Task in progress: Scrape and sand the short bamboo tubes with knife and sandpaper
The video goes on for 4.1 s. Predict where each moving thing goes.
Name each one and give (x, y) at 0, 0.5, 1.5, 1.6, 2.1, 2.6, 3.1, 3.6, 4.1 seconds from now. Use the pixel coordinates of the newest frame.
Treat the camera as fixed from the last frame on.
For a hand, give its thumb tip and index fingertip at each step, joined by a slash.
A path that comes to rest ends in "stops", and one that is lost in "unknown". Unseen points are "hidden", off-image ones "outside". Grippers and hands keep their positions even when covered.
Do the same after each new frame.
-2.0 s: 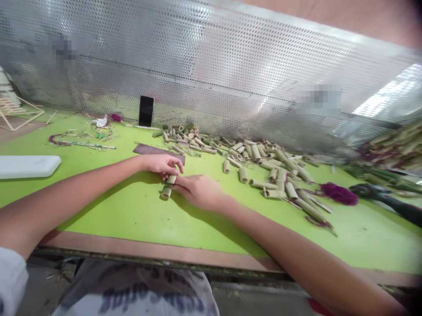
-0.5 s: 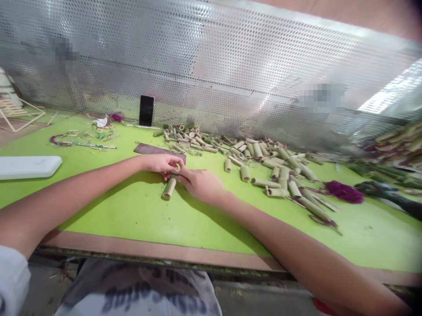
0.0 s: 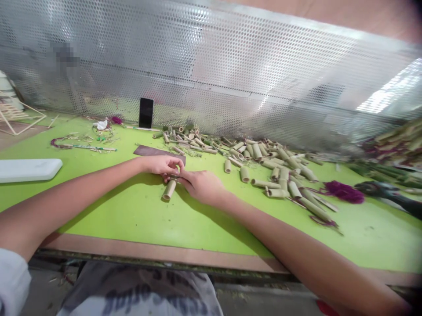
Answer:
red utility knife: (176, 177) (176, 178) (175, 179) (173, 187) (171, 188) (176, 179) (174, 186) (172, 186) (177, 183)
left hand: (183, 178)/(181, 174) (183, 178)/(181, 174) (184, 178)/(182, 174) (184, 179)/(182, 174) (184, 179)/(182, 174) (184, 178)/(182, 177) (183, 176)/(183, 173) (184, 176)/(182, 173) (182, 165)/(180, 166)

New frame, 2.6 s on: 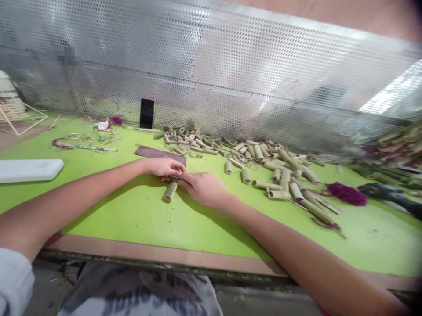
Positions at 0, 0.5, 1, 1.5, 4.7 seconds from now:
red utility knife: (177, 179) (175, 186) (173, 187) (179, 183) (195, 186)
left hand: (185, 178)/(183, 177) (184, 176)/(184, 173) (185, 177)/(183, 173) (183, 166)/(181, 167) (172, 138)/(171, 137)

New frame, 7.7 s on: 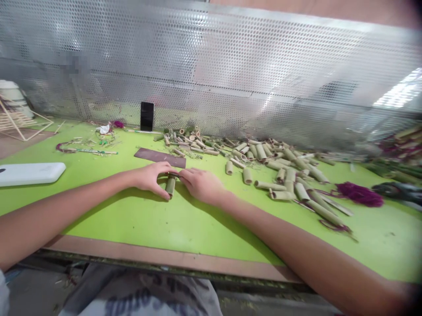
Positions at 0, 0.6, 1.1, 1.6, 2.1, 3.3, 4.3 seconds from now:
short green bamboo tube: (170, 186) (172, 190) (170, 195) (171, 192) (170, 192) (170, 192) (170, 196)
red utility knife: (177, 176) (177, 181) (175, 187) (176, 183) (176, 185) (177, 180) (175, 190)
left hand: (170, 202)/(181, 177) (169, 204)/(179, 180) (168, 208)/(179, 183) (167, 206)/(180, 181) (167, 207)/(180, 182) (166, 210)/(178, 184) (165, 210)/(178, 184)

